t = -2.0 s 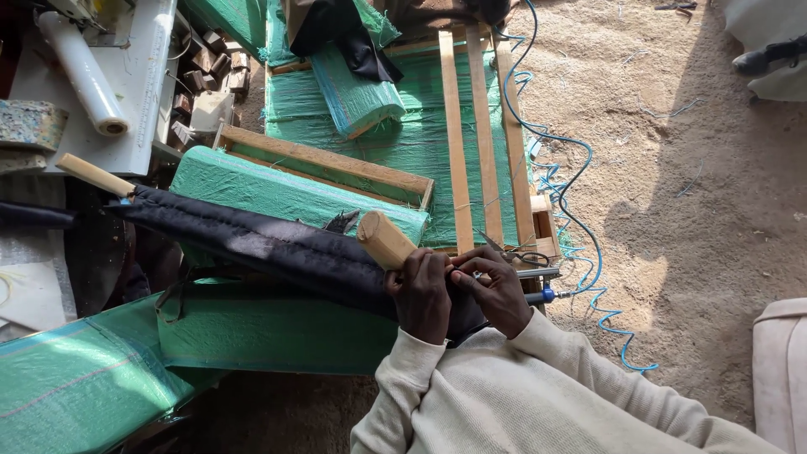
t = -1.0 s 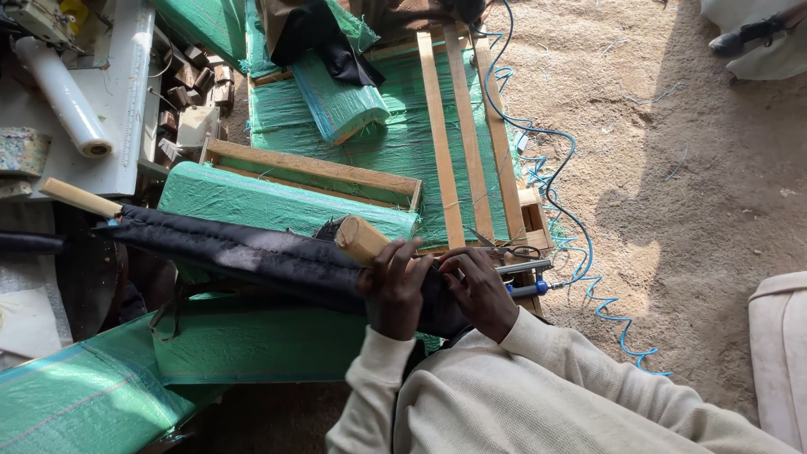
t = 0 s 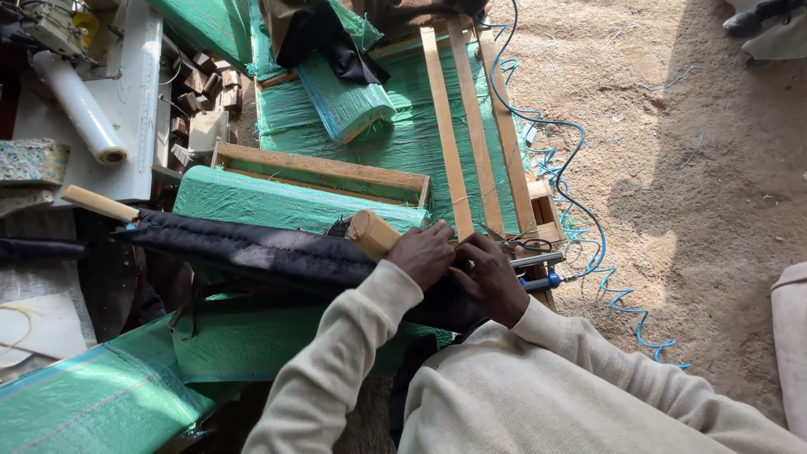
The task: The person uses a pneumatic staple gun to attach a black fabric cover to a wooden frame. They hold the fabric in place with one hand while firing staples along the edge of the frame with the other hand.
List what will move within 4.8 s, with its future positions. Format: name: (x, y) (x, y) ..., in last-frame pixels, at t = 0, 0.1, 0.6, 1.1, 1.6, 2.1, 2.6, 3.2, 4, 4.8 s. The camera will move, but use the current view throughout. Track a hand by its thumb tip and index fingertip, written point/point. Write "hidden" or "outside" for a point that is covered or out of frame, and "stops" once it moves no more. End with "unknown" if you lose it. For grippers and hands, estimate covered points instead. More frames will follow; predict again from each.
wooden frame covered in black fabric: (293, 262) (291, 262) (294, 261) (283, 267) (276, 264) (274, 264) (278, 258) (284, 258) (273, 271) (280, 263)
left hand: (451, 260)/(449, 256) (449, 260)/(440, 266) (446, 267)/(444, 267) (448, 269)/(451, 261) (436, 286)/(441, 265) (449, 258)/(445, 263) (453, 247)/(450, 250) (460, 230)/(456, 234) (470, 304)/(455, 269) (465, 294)/(460, 259)
right hand: (447, 267)/(453, 263) (449, 262)/(453, 264) (448, 262)/(457, 267) (440, 282)/(453, 272) (440, 272)/(451, 275) (440, 267)/(449, 270) (440, 263)/(444, 256) (444, 260)/(449, 255) (457, 257)/(458, 250) (458, 258)/(462, 246)

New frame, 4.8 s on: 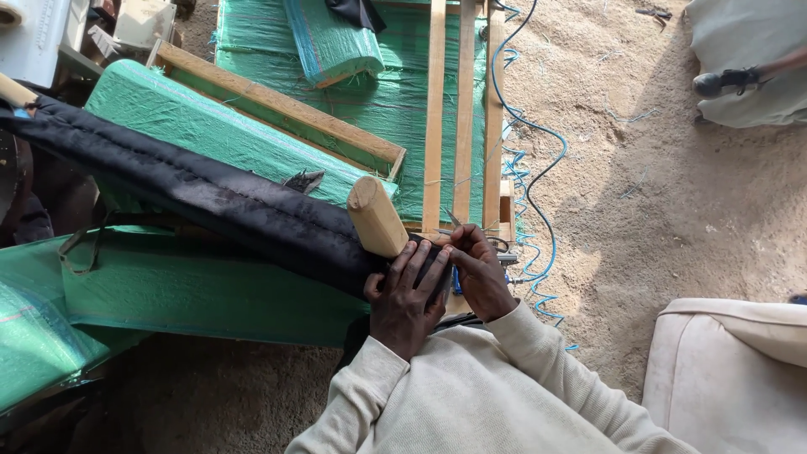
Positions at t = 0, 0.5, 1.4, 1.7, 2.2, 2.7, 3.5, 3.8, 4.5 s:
wooden frame covered in black fabric: (237, 212) (250, 194) (253, 189) (249, 191) (242, 194) stops
blue pneumatic staple gun: (504, 267) (504, 267) (473, 272) (470, 275) (476, 239) (474, 214) (466, 219) (468, 220) (461, 214)
left hand: (444, 288)/(451, 251) (444, 288)/(453, 254) (439, 283)/(443, 254) (434, 283)/(443, 252) (433, 277)/(441, 249) (433, 282)/(444, 252) (433, 280)/(435, 249) stops
right hand: (445, 249)/(451, 236) (454, 256)/(450, 247) (482, 274)/(480, 266) (484, 292)/(473, 256) (478, 255)/(479, 228) (487, 235)/(453, 201) (479, 231)/(452, 210) (483, 225)/(467, 216) (474, 223)/(462, 218)

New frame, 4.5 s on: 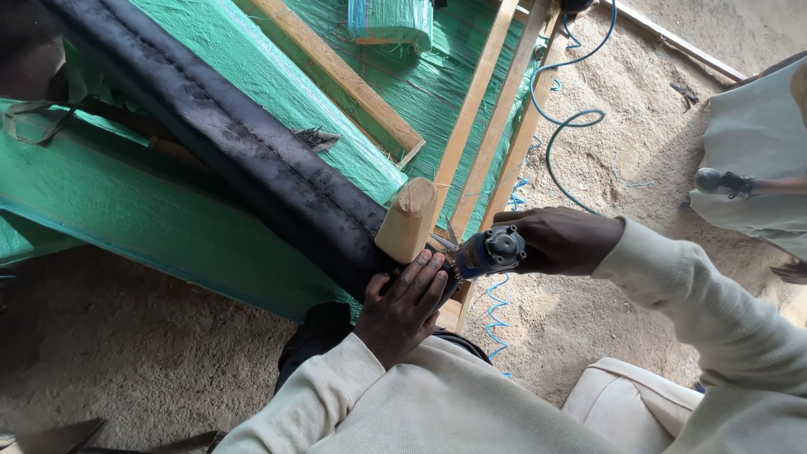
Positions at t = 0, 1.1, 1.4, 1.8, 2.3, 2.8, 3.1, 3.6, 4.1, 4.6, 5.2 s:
blue pneumatic staple gun: (492, 251) (500, 282) (496, 282) (516, 250) (507, 247) (501, 241) (490, 236) (484, 234) (500, 224) (488, 226) (477, 228)
right hand: (506, 267)/(493, 256) (513, 298)/(512, 281) (515, 294)/(506, 276) (517, 269)/(516, 263) (512, 269)/(514, 261) (507, 260)/(503, 248) (496, 257)/(490, 245) (500, 250)/(503, 240) (515, 244)/(510, 235) (500, 244)/(486, 227) (497, 239)/(487, 225)

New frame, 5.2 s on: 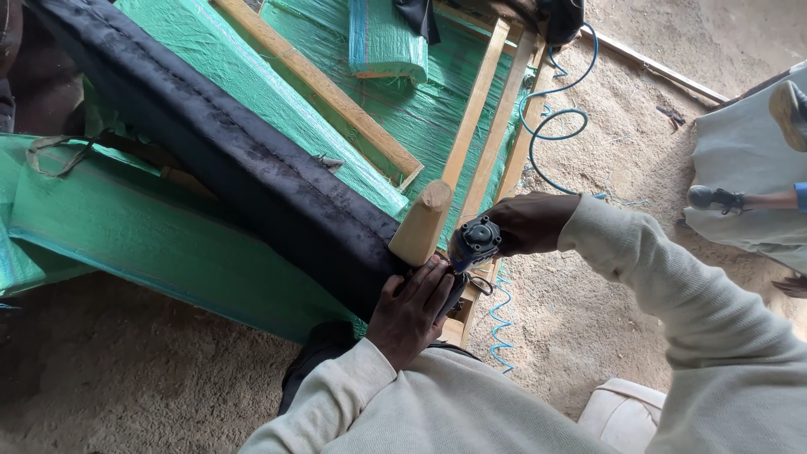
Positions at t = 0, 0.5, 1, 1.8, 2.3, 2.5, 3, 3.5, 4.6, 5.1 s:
wooden frame covered in black fabric: (261, 174) (263, 174) (266, 174) (257, 171) (256, 173) (258, 172) (260, 175) (259, 177) (249, 180) (250, 189)
blue pneumatic staple gun: (474, 243) (492, 235) (478, 237) (475, 239) (474, 236) (470, 236) (471, 235) (479, 238) (497, 288) (504, 302)
left hand: (443, 312)/(454, 276) (441, 313)/(453, 276) (442, 314)/(452, 277) (443, 314)/(449, 275) (443, 314)/(449, 274) (444, 315)/(448, 274) (444, 316)/(447, 276) (447, 318)/(431, 275) (422, 277)/(415, 275) (419, 279)/(413, 270)
right hand: (494, 253)/(484, 241) (506, 251)/(493, 238) (497, 248)/(475, 233) (496, 246)/(474, 236) (490, 244)/(472, 232) (487, 242)/(469, 233) (481, 248)/(467, 234) (486, 258)/(477, 239) (480, 310)/(492, 323) (486, 326)/(498, 344)

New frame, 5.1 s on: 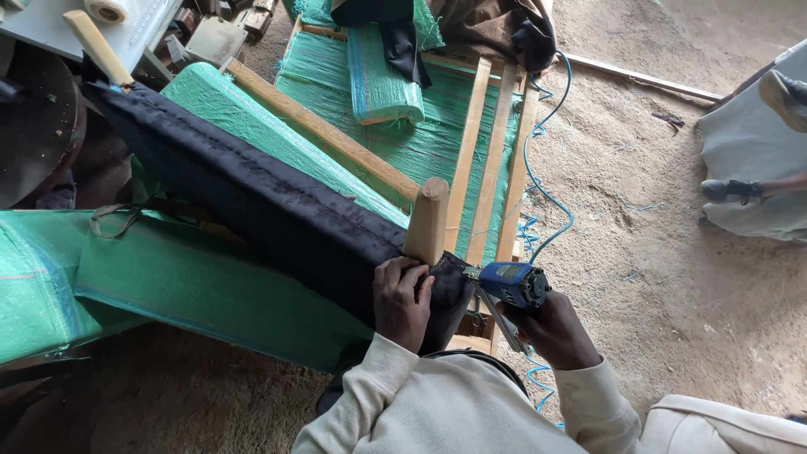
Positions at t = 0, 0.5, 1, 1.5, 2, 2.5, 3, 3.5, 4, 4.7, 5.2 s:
wooden frame covered in black fabric: (280, 212) (283, 212) (284, 214) (286, 212) (282, 215) (277, 211) (272, 210) (270, 206) (281, 205) (306, 212) (319, 214)
blue pneumatic staple gun: (512, 285) (516, 289) (517, 290) (524, 292) (506, 287) (510, 284) (495, 275) (522, 273) (538, 285) (569, 306) (563, 303)
left hand: (433, 278)/(427, 270) (433, 279)/(424, 275) (430, 279)/(428, 274) (420, 261)/(418, 261) (424, 261)/(409, 239) (435, 267)/(430, 268) (438, 269)/(427, 272) (440, 267)/(426, 267) (471, 296)/(472, 269) (475, 271)/(470, 263) (480, 263)/(469, 260)
right hand: (498, 309)/(512, 325) (504, 312)/(515, 326) (508, 311)/(511, 323) (515, 312)/(524, 329) (493, 307)/(492, 313) (496, 304)/(505, 320) (475, 296)/(488, 314) (498, 291)/(509, 308) (513, 299)/(525, 324) (547, 321)/(555, 339) (549, 321)/(548, 323)

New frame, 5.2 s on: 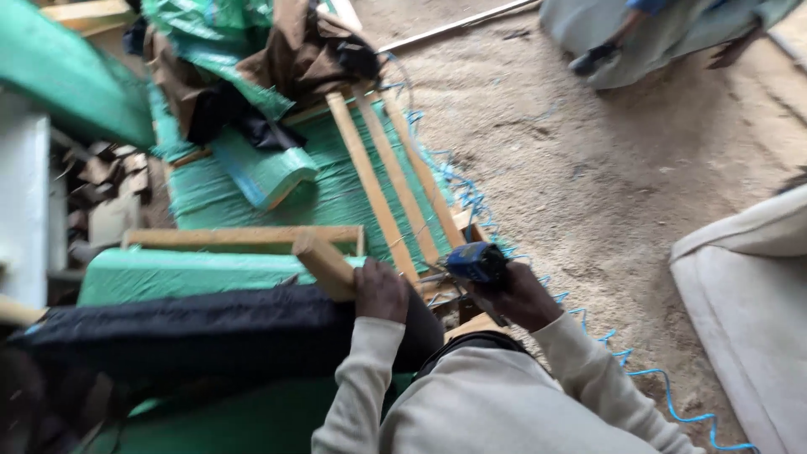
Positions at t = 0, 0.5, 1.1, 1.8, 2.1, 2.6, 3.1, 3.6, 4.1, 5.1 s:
wooden frame covered in black fabric: (237, 334) (239, 335) (238, 344) (234, 342) (236, 342) (232, 344) (226, 347) (226, 355) (214, 352) (200, 350)
blue pneumatic staple gun: (475, 265) (473, 275) (467, 276) (474, 272) (473, 276) (473, 277) (475, 280) (460, 285) (449, 275) (392, 257)
left hand: (403, 274)/(392, 279) (397, 292)/(399, 289) (393, 291)/(398, 285) (398, 272)/(394, 273) (408, 291)/(400, 290) (402, 286)/(401, 286) (399, 262)/(390, 249) (399, 298)/(397, 289) (394, 281)/(390, 285) (405, 298)/(396, 289)
right hand: (473, 288)/(477, 288) (470, 292)/(474, 291) (463, 298)/(471, 295) (471, 291)/(481, 293) (470, 296)/(479, 299) (467, 299)/(480, 300) (470, 301)/(480, 302) (457, 303)/(470, 304) (443, 296)/(457, 298) (393, 281)/(387, 270)

